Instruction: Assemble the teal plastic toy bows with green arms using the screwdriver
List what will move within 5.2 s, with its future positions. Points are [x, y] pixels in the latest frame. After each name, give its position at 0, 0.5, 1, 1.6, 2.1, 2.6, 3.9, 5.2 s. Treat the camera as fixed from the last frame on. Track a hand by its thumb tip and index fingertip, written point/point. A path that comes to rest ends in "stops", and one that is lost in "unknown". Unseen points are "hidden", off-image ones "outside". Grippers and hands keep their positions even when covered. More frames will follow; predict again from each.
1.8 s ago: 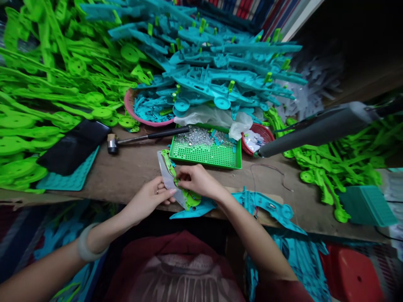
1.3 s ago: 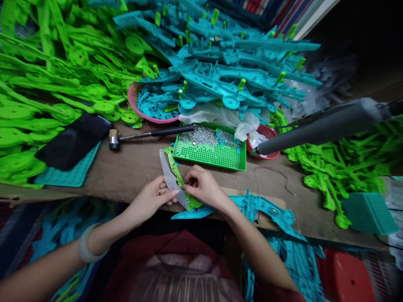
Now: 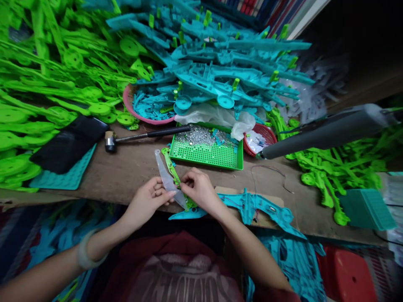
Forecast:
green bow arm half: [174, 174] [175, 175] [175, 175] [176, 175] [176, 173] [175, 173] [180, 182] [181, 185]
translucent plastic blade: [167, 180] [167, 181] [167, 180] [168, 180] [169, 179] [169, 179] [175, 185] [177, 194]
left hand: [176, 192]/[171, 186] [176, 192]/[171, 185] [176, 193]/[170, 187] [177, 192]/[170, 188] [177, 197]/[170, 190] [178, 198]/[171, 191] [183, 186]/[168, 180] [177, 186]/[182, 191]
right hand: [182, 184]/[182, 187] [182, 183]/[181, 186] [182, 183]/[181, 186] [182, 183]/[181, 186] [181, 183]/[181, 187] [179, 184]/[182, 186] [191, 216]/[191, 187] [188, 195]/[185, 196]

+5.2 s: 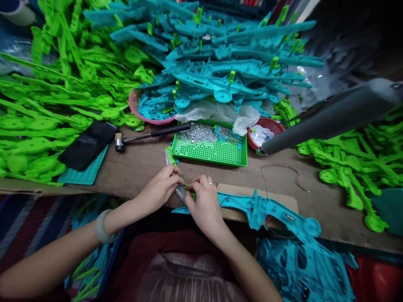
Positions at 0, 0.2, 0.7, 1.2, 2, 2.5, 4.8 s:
green bow arm half: [182, 181] [184, 185] [185, 185] [184, 186] [185, 190] [184, 186] [174, 169]
translucent plastic blade: [178, 190] [179, 191] [179, 190] [178, 190] [179, 190] [179, 189] [174, 182]
right hand: [190, 192]/[187, 193] [192, 193]/[189, 195] [190, 192]/[189, 193] [189, 196]/[186, 192] [200, 199]/[198, 200] [193, 194]/[191, 193] [181, 208]/[180, 192]

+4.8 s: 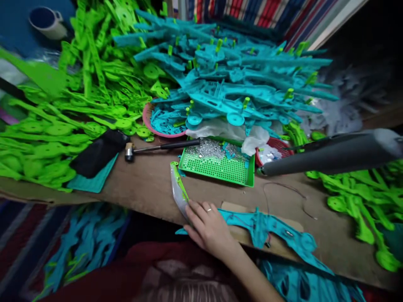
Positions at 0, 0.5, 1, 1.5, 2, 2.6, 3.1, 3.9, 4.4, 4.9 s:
teal toy bow body: [259, 226] [259, 226] [259, 226] [259, 226] [259, 226] [259, 226] [259, 226] [259, 226] [255, 219] [257, 214]
green bow arm half: [181, 185] [184, 208] hidden hidden hidden hidden hidden hidden hidden hidden
translucent plastic blade: [178, 194] [178, 194] [179, 191] [184, 194] [179, 195] [172, 199] [173, 201] [175, 204] [164, 191] [174, 196]
green bow arm cover: hidden [164, 239] [183, 191] [185, 195] [184, 196] [177, 200] [179, 203] [179, 220] [169, 193] [177, 197]
gray electric screwdriver: [331, 154] [331, 154] [331, 154] [331, 154] [331, 154] [331, 154] [331, 154] [331, 154] [331, 154] [281, 151]
right hand: [184, 224]/[184, 207] outside/[173, 283] [196, 226]/[194, 213] [202, 228]/[191, 216] [203, 230]/[189, 218] [203, 233]/[188, 220] [189, 229]/[190, 226] [131, 184]/[155, 196] [332, 187]/[338, 177] [253, 155]/[255, 144]

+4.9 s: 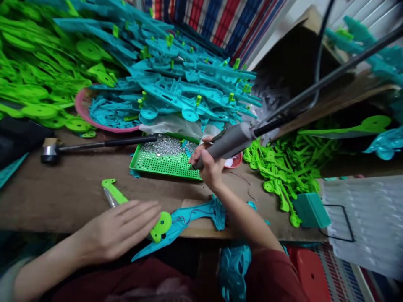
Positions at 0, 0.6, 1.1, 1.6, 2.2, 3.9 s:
green bow arm cover: [125, 203] [134, 204] [138, 203] [137, 203] [139, 201] [142, 204]
gray electric screwdriver: [225, 145] [213, 146] [200, 220] [179, 278] [212, 137] [118, 202]
left hand: [141, 225]/[160, 217] [141, 234]/[161, 226] [148, 230]/[165, 222] [150, 234]/[165, 223] [151, 231]/[170, 224] [156, 234]/[166, 228]
right hand: [203, 149]/[207, 140] [192, 149]/[197, 144] [189, 234]/[187, 199] [141, 254]/[145, 243] [195, 144]/[198, 137] [103, 231]/[109, 199]

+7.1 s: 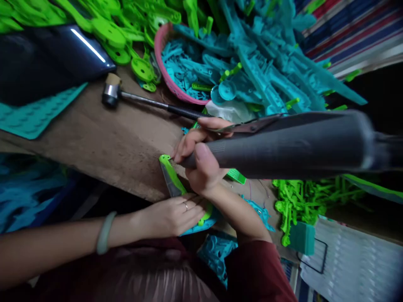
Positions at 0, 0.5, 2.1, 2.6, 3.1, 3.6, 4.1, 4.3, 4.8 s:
teal toy bow body: [242, 201] [242, 201] [242, 201] [242, 201] [242, 201] [242, 201] [242, 201] [233, 232] [232, 231]
gray electric screwdriver: [283, 147] [204, 130] hidden hidden hidden hidden hidden hidden hidden
thin red wire: hidden hidden [250, 195] [252, 203] [311, 253] [308, 292] hidden hidden hidden
green bow arm half: hidden hidden hidden hidden hidden hidden hidden [232, 283] [230, 292]
left hand: [197, 217]/[206, 211] [196, 217]/[206, 213] [291, 235]/[307, 240] [331, 212]/[322, 207] unknown
right hand: [204, 143]/[209, 121] [152, 146]/[157, 131] [252, 216]/[257, 211] [260, 224]/[258, 221] [342, 261]/[336, 258] [361, 284]/[340, 258] [271, 277]/[268, 273] [253, 294]/[241, 298] [239, 293]/outside

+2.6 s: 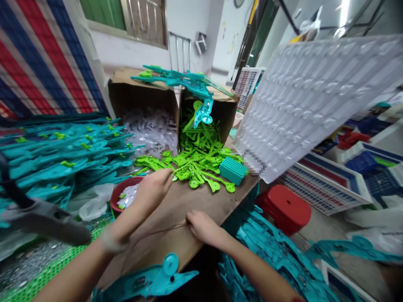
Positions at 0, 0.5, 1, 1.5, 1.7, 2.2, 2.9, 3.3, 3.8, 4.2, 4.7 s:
teal toy bow body: [110, 294] [110, 294] [110, 294] [110, 294] outside outside outside outside outside outside outside
thin red wire: [164, 230] [145, 250] outside hidden hidden hidden hidden hidden hidden hidden hidden
right hand: [192, 226]/[188, 227] [176, 210]/[180, 209] [131, 252]/[145, 231] outside outside outside outside outside outside outside outside

